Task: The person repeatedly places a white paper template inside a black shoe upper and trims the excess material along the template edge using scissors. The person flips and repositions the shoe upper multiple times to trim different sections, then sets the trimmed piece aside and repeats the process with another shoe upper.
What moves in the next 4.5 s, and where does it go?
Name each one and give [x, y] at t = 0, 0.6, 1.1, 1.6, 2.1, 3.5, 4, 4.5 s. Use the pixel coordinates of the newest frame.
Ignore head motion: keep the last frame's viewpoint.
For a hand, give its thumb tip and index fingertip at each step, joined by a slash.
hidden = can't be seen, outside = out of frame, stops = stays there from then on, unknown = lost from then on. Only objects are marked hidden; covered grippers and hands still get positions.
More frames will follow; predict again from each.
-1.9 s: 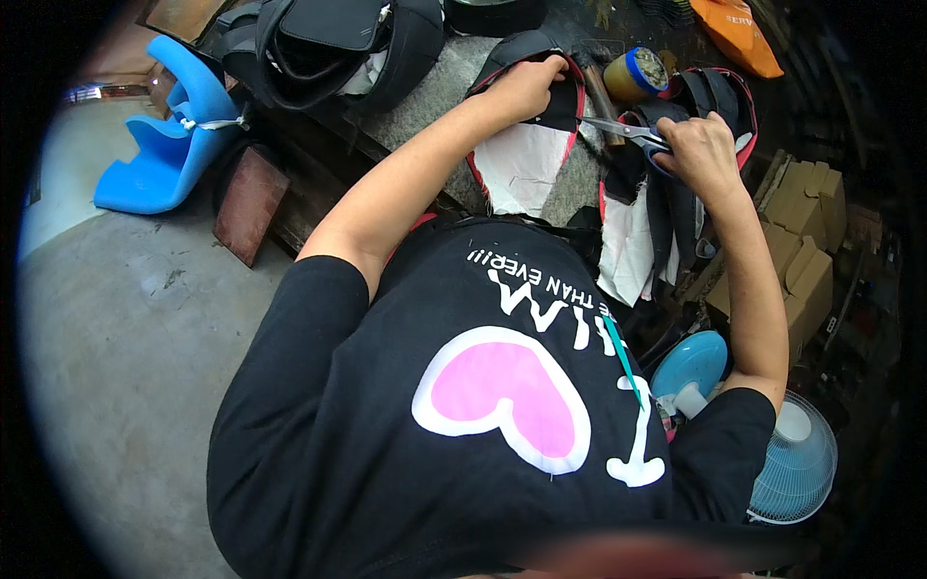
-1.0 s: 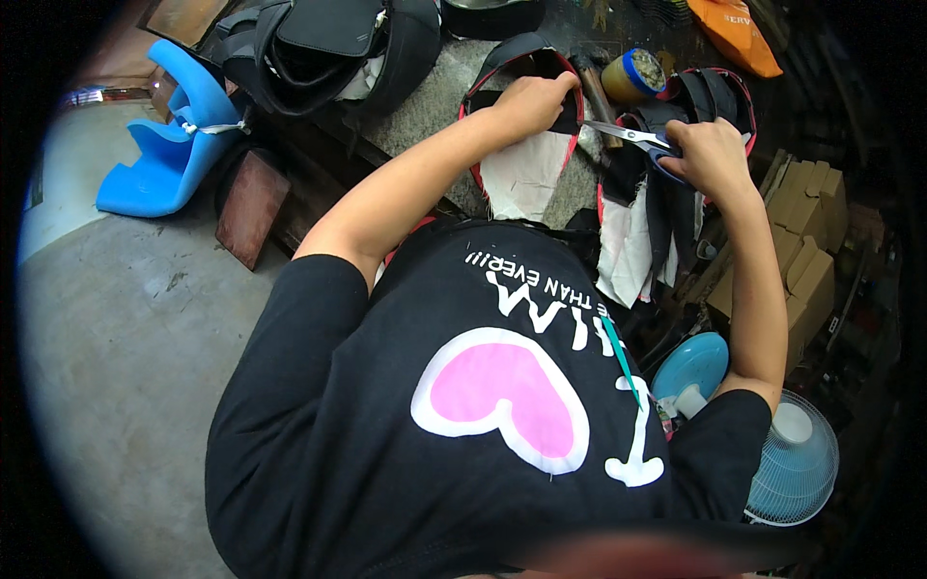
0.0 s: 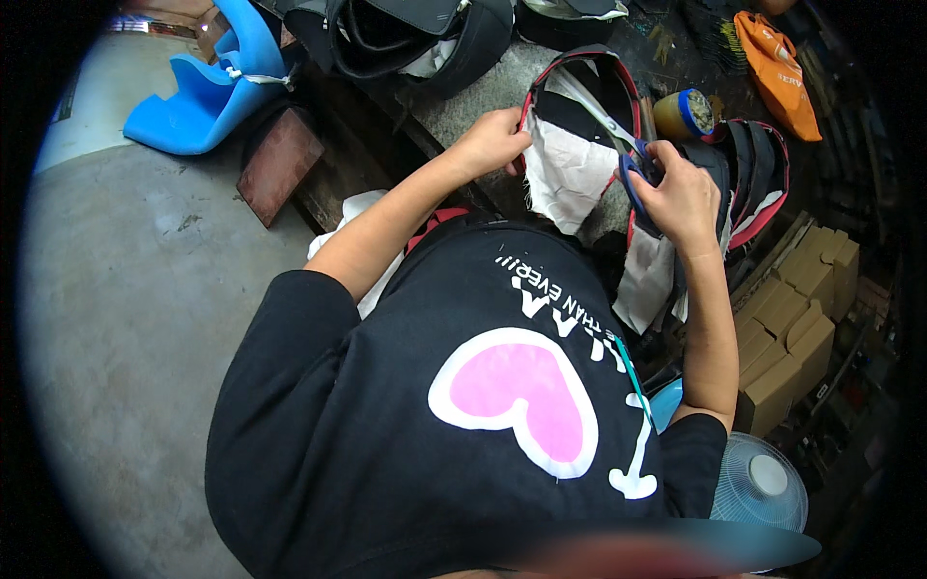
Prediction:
blue-handled scissors: [620, 138] [641, 124] [708, 127] [729, 192] [734, 198] stops
black shoe upper with red and white lining: [578, 138] [584, 129] [557, 128] [550, 123] [577, 122] [584, 101] [576, 123] [573, 125]
left hand: [526, 138]/[530, 131] [531, 124]/[527, 121] [514, 106]/[501, 108] [507, 131]/[507, 103] [534, 106]/[526, 99] [532, 110]/[547, 118] [525, 132]/[545, 115] [530, 126]/[530, 118]
right hand: [628, 171]/[652, 154] [654, 162]/[677, 147] [708, 159]/[722, 152] [729, 211]/[749, 215] [628, 150]/[663, 132] [620, 144]/[631, 115] [550, 184]/[544, 156] [551, 176]/[547, 148]

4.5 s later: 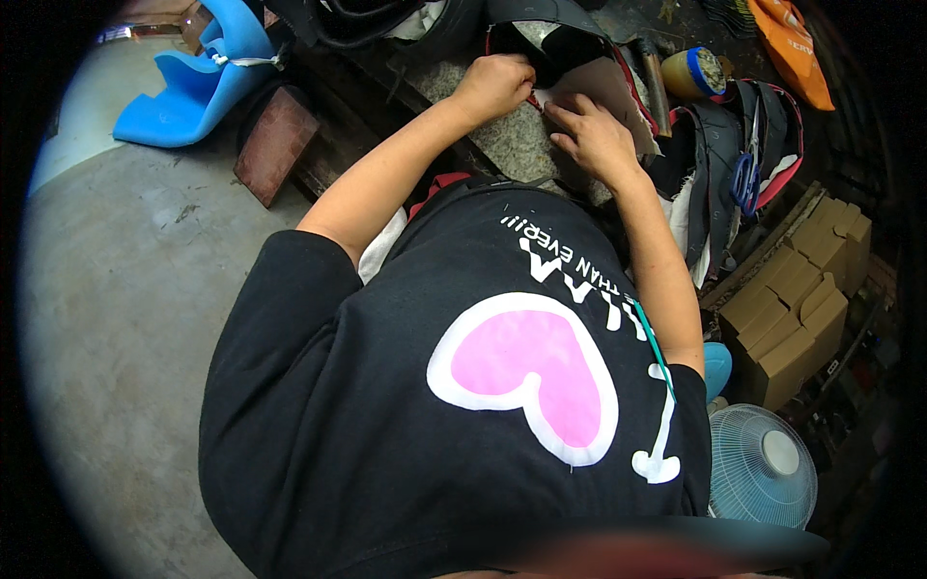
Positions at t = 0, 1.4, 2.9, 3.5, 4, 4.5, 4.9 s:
black shoe upper with red and white lining: [577, 84] [571, 74] [604, 93] [608, 56] [668, 87] [636, 55] [634, 94]
left hand: [531, 86]/[530, 78] [527, 100]/[535, 69] [566, 48]/[577, 17] [599, 61]/[607, 41] [585, 140]/[602, 137] [613, 142]/[607, 106] [561, 186]/[552, 161]
right hand: [556, 137]/[550, 108] [566, 122]/[568, 110] [663, 136]/[659, 108] [657, 117]/[670, 118] [775, 133]/[699, 94] [654, 118]/[641, 80] [674, 91]/[679, 64]

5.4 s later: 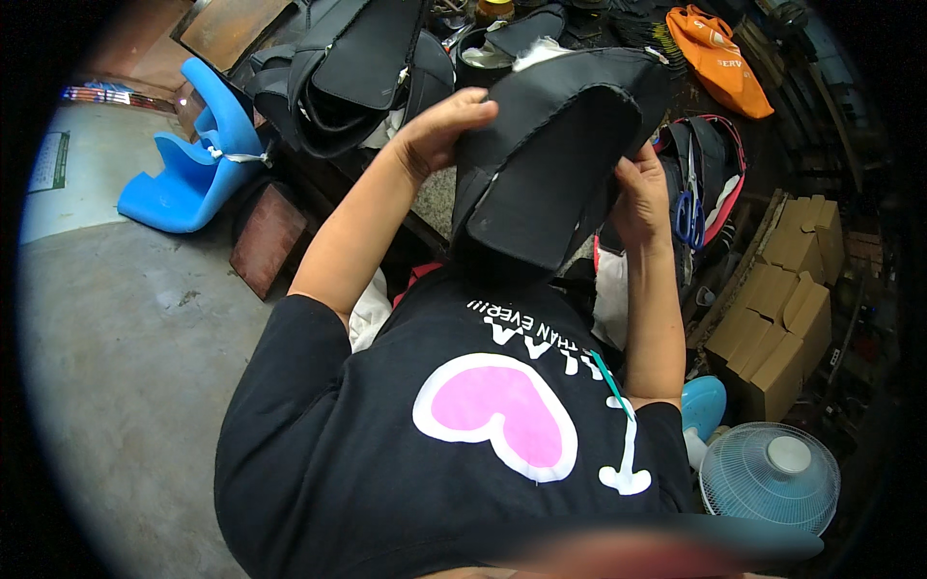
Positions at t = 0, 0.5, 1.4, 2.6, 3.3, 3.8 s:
blue-handled scissors: [690, 200] [690, 200] [690, 200] [687, 200] [666, 151] [674, 120]
black shoe upper with red and white lining: [550, 162] [544, 184] [531, 163] [470, 142] [506, 166] [499, 154]
left hand: [495, 109]/[529, 116] [492, 177]/[531, 143] [512, 127]/[532, 96] [437, 97]/[473, 38] [464, 120]/[525, 68] [494, 117]/[522, 84]
right hand: [612, 165]/[614, 124] [603, 202]/[602, 152] [595, 155]/[598, 131] [680, 225]/[702, 224] [666, 189]/[616, 151] [602, 135]/[634, 123]

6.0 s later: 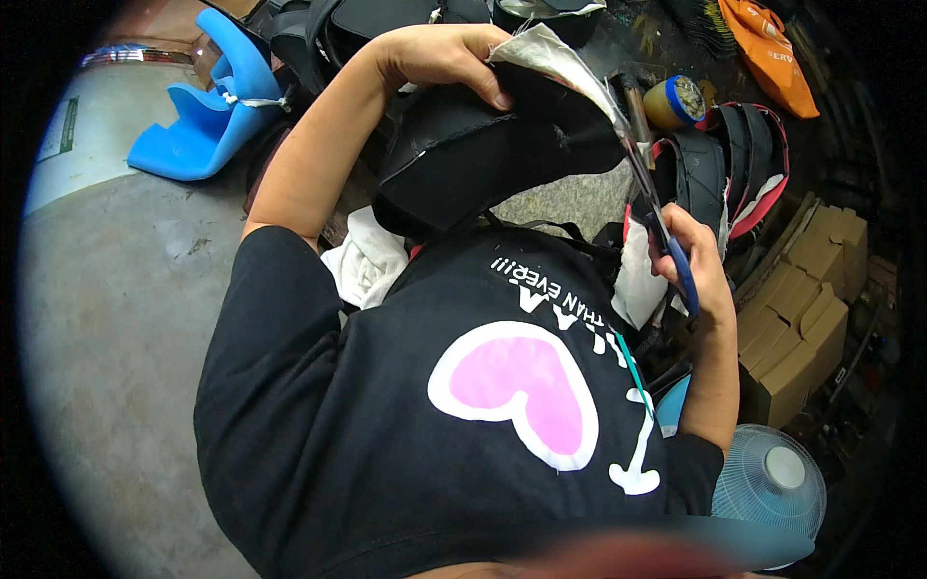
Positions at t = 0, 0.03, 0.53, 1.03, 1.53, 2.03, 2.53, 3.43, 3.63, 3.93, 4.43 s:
blue-handled scissors: [653, 210] [655, 209] [663, 234] [661, 230] [643, 217] [650, 208] [656, 218] [660, 232] stops
black shoe upper with red and white lining: [492, 138] [493, 139] [495, 143] [500, 145] [494, 139] [489, 145] [495, 149] [504, 166] [502, 164] [502, 169] [508, 179]
left hand: [496, 110]/[541, 92] [498, 112]/[542, 93] [499, 116]/[537, 92] [502, 120]/[542, 98] [482, 119]/[523, 84] [475, 124]/[520, 89] [490, 123]/[531, 98] [512, 141]/[565, 124] [514, 142]/[566, 122] [521, 148]/[568, 129] [547, 166]/[587, 138]
right hand: [644, 264]/[658, 244] [644, 266]/[658, 245] [654, 277]/[663, 265] [658, 278]/[666, 259] [624, 261]/[652, 233] [634, 252]/[653, 218] [642, 261]/[667, 239] [657, 275]/[670, 254] [651, 274]/[666, 262] [649, 268]/[669, 260] [649, 257]/[668, 256]

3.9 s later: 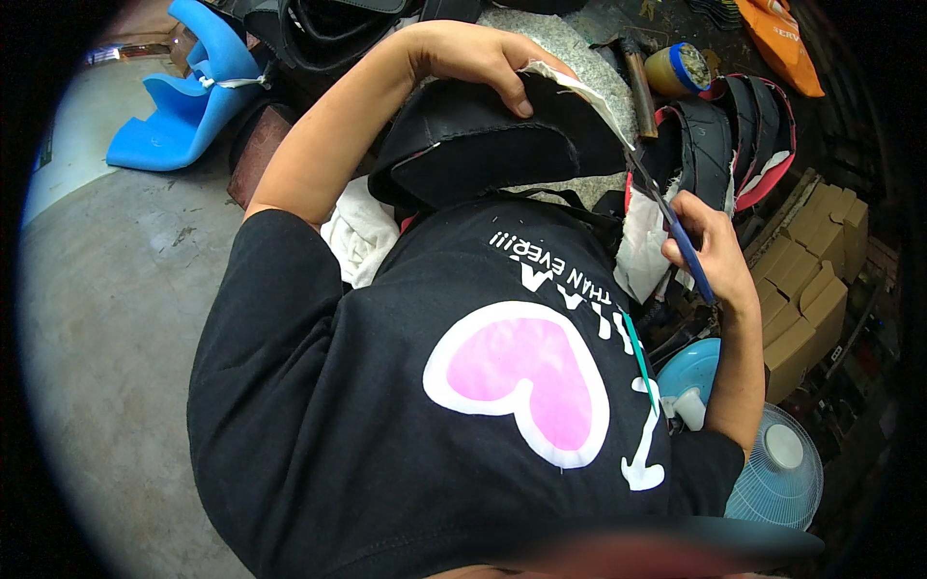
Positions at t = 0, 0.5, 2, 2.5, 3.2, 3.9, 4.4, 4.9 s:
blue-handled scissors: [665, 206] [662, 203] [635, 187] [632, 188] [717, 136] [743, 173] [737, 151] [738, 157]
black shoe upper with red and white lining: [495, 136] [502, 147] [494, 156] [500, 166] [557, 98] [553, 94] [495, 148] [257, 167]
left hand: [516, 114]/[567, 93] [545, 133]/[587, 103] [501, 144]/[513, 118] [512, 157]/[517, 129] [558, 51]/[558, 57] [530, 71]/[530, 53] [522, 189]/[510, 167] [271, 149]/[259, 153]
right hand: [655, 242]/[674, 234] [653, 230]/[673, 229] [633, 215]/[651, 214] [626, 222]/[652, 207] [702, 152]/[692, 169] [739, 180]/[749, 191] [727, 174]/[743, 169] [735, 174]/[746, 174]

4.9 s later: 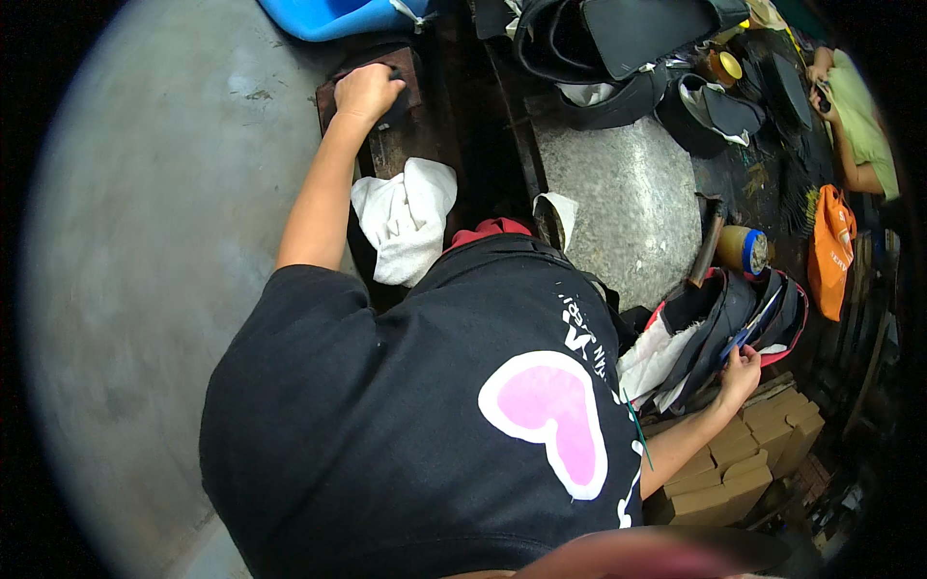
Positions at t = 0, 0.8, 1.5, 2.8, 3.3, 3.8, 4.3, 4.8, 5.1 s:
blue-handled scissors: [743, 333] [741, 335] [732, 399] [781, 349] [779, 352] [789, 392] [791, 457] [723, 267] [700, 251]
black shoe upper with red and white lining: [782, 316] [782, 316] [782, 316] [769, 314] [781, 317] [772, 350] [801, 385] [659, 221] [644, 205]
left hand: [403, 84]/[388, 80] [398, 115]/[387, 110] [702, 335]/[720, 332] [717, 346]/[741, 339] [751, 347]/[761, 349] [729, 351]/[731, 345] [755, 332]/[779, 289] [643, 171]/[657, 157] [628, 166]/[638, 136]
right hand: [733, 345]/[741, 349] [736, 347]/[738, 350] [720, 389]/[718, 393] [772, 331]/[770, 335] [769, 338]/[771, 348] [786, 385]/[782, 401] [792, 426]/[790, 441] [706, 264]/[717, 275] [688, 254]/[699, 270]

